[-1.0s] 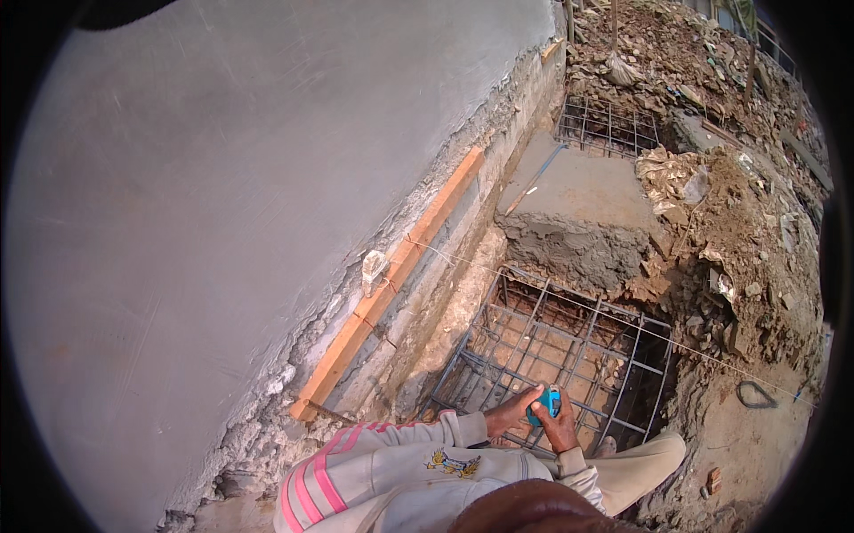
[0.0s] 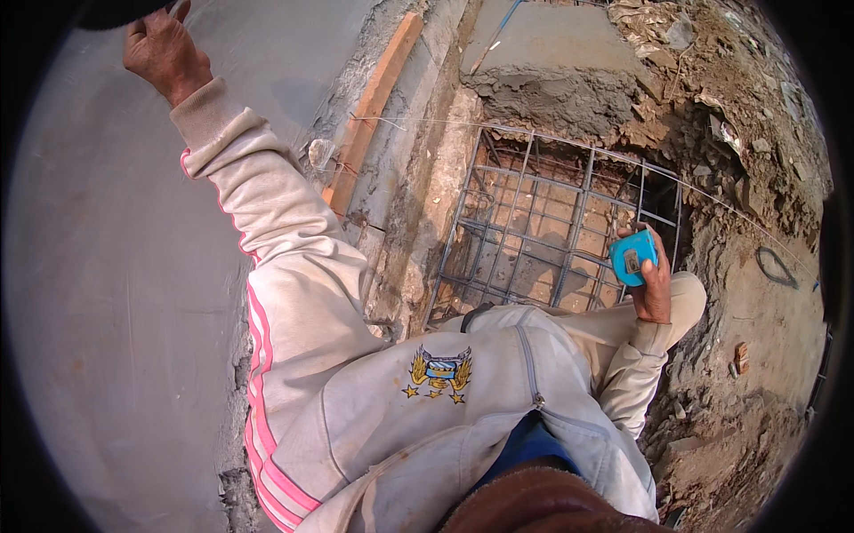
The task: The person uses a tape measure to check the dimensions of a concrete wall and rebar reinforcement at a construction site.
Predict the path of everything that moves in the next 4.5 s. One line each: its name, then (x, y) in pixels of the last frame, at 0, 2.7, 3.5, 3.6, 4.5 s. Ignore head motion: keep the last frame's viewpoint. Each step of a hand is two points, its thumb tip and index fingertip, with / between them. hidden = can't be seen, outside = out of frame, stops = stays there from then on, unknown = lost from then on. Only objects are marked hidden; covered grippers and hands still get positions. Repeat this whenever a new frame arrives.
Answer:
blue tape measure: (634, 257) (684, 307) (680, 311) (679, 309) (677, 305)
right hand: (651, 263)/(639, 227) (712, 301)/(693, 282) (710, 303)/(693, 285) (710, 302)/(692, 285) (706, 295)/(687, 279)

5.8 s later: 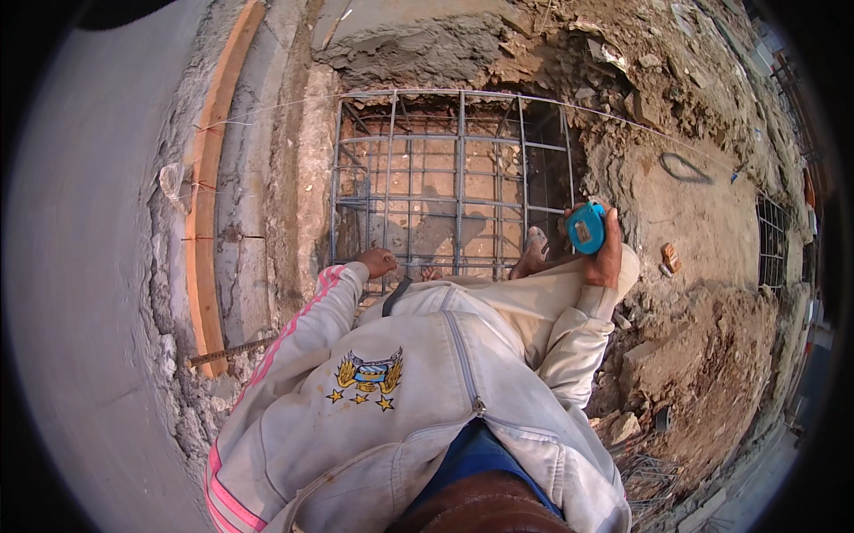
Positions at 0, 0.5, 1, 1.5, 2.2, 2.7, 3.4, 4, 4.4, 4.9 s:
left hand: (395, 267)/(394, 266) (395, 268)/(393, 266) (394, 267)/(390, 265) (389, 260)/(386, 261) (400, 139)/(405, 127) (454, 94)/(467, 85) (480, 86)/(482, 83) stops
right hand: (615, 210)/(590, 199) (614, 210)/(591, 200) (610, 211)/(587, 201) (602, 206)/(579, 203) (599, 207)/(580, 197) (592, 207)/(572, 199) stops

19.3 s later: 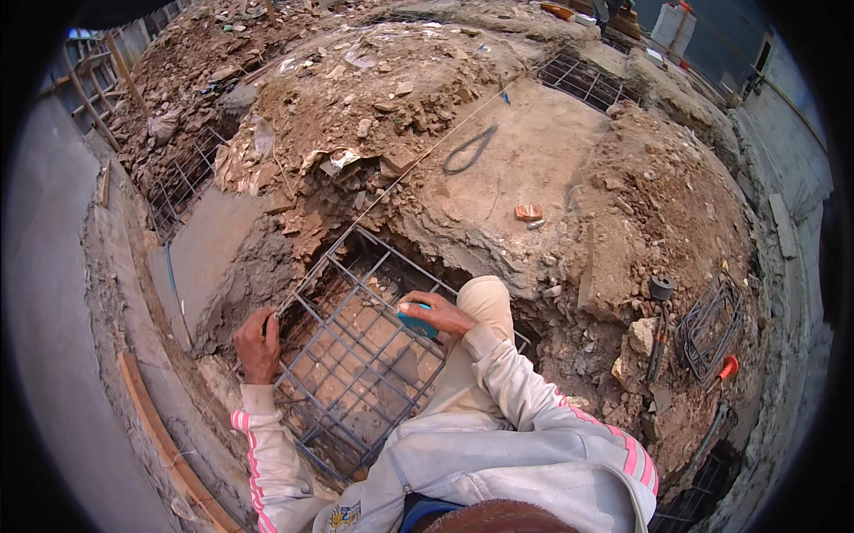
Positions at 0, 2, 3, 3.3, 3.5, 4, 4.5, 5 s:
blue tape measure: (418, 321) (417, 320) (416, 323) (416, 321) (417, 321) (417, 322) (420, 312) (428, 252)
left hand: (270, 315)/(270, 311) (269, 312)/(270, 307) (263, 315)/(263, 309) (263, 315)/(264, 308) (265, 315)/(265, 309) (266, 314)/(267, 309) (269, 313)/(268, 309) (309, 265)/(307, 263)
right hand: (402, 308)/(399, 311) (400, 309)/(399, 312) (397, 313)/(399, 317) (399, 312)/(399, 313) (400, 312)/(400, 315) (400, 312)/(401, 317) (411, 287)/(396, 287) (421, 223)/(411, 229)

